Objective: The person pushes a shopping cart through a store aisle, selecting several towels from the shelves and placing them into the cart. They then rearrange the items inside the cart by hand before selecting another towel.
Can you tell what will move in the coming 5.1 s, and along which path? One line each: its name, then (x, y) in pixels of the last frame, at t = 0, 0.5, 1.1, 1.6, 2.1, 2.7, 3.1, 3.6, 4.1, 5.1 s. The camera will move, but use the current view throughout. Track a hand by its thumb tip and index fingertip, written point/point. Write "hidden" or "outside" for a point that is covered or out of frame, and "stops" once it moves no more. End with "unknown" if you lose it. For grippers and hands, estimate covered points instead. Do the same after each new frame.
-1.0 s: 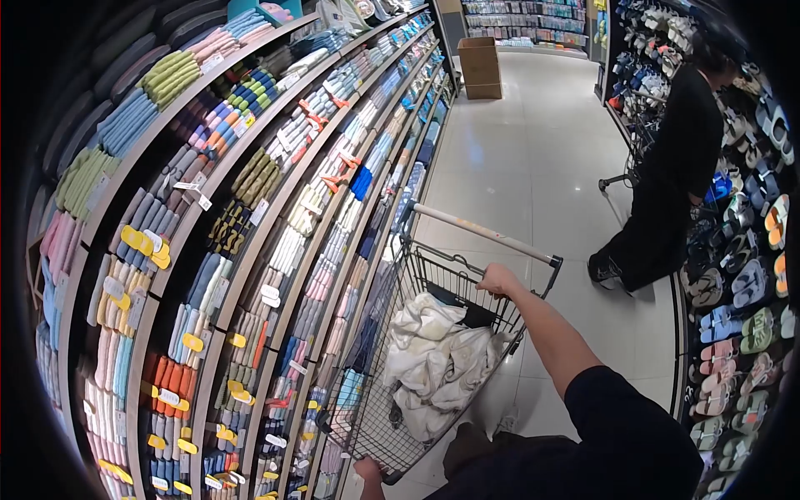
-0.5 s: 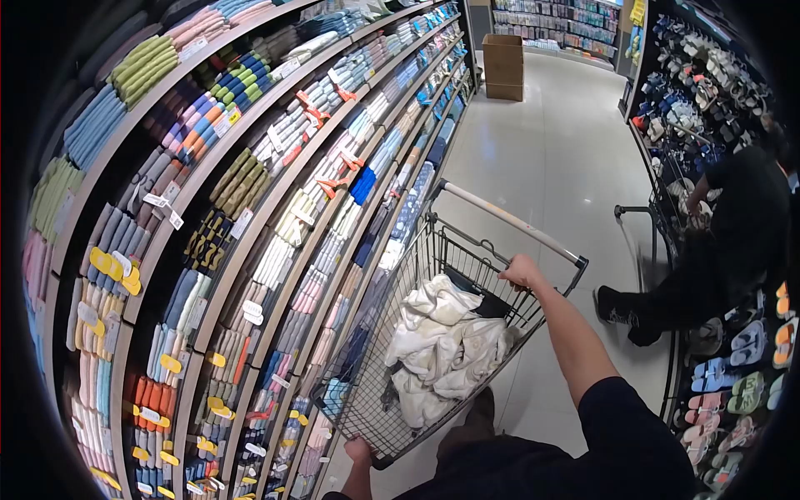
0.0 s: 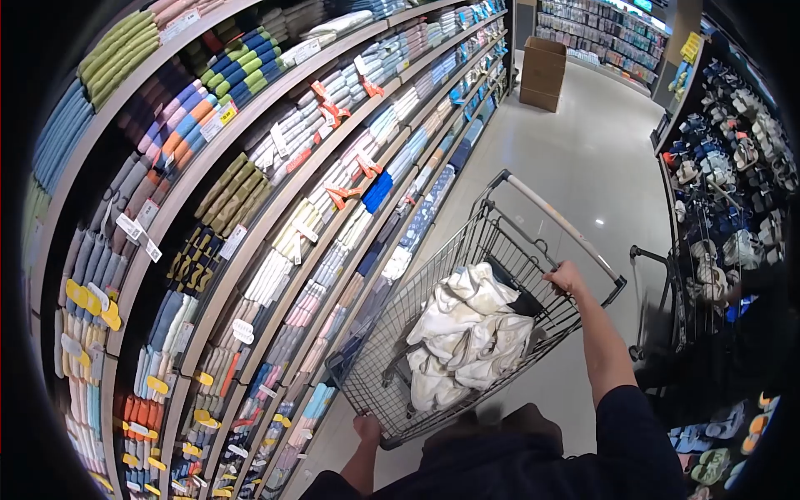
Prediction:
wire shopping cart: (465, 322) (490, 269) (502, 213) (490, 185) (488, 173) (486, 163) (484, 160) (473, 152) (479, 145) (483, 143)
left hand: (371, 415)/(369, 410) (400, 364)/(399, 361) (433, 317)/(428, 312) (440, 277)/(434, 274) (442, 251)/(437, 254) (441, 248)/(430, 259) (443, 243)/(442, 250) (439, 228)/(440, 232) (433, 227)/(429, 229) (433, 222)/(432, 223)
right hand: (545, 276)/(553, 280) (560, 223)/(566, 226) (551, 170)/(557, 173) (539, 144)/(543, 147) (529, 130)/(533, 133) (524, 120)/(527, 123) (521, 111)/(524, 114) (514, 107)/(518, 110) stops

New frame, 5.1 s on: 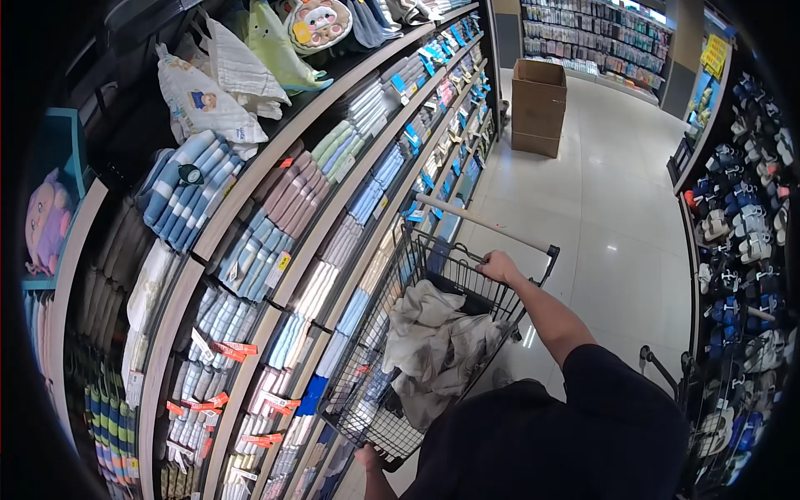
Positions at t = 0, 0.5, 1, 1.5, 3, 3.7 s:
wire shopping cart: (431, 340) (438, 342) (449, 336) (468, 309) (501, 194) (505, 162)
left hand: (370, 443)/(370, 441) (370, 444)/(369, 442) (378, 441)/(374, 436) (386, 420)/(388, 421) (456, 299)/(437, 306) (423, 122)/(409, 115)
right hand: (478, 267)/(486, 270) (488, 273)/(496, 273) (504, 272)/(510, 274) (516, 248)/(520, 249) (530, 149)/(532, 149) (527, 129)/(527, 128)

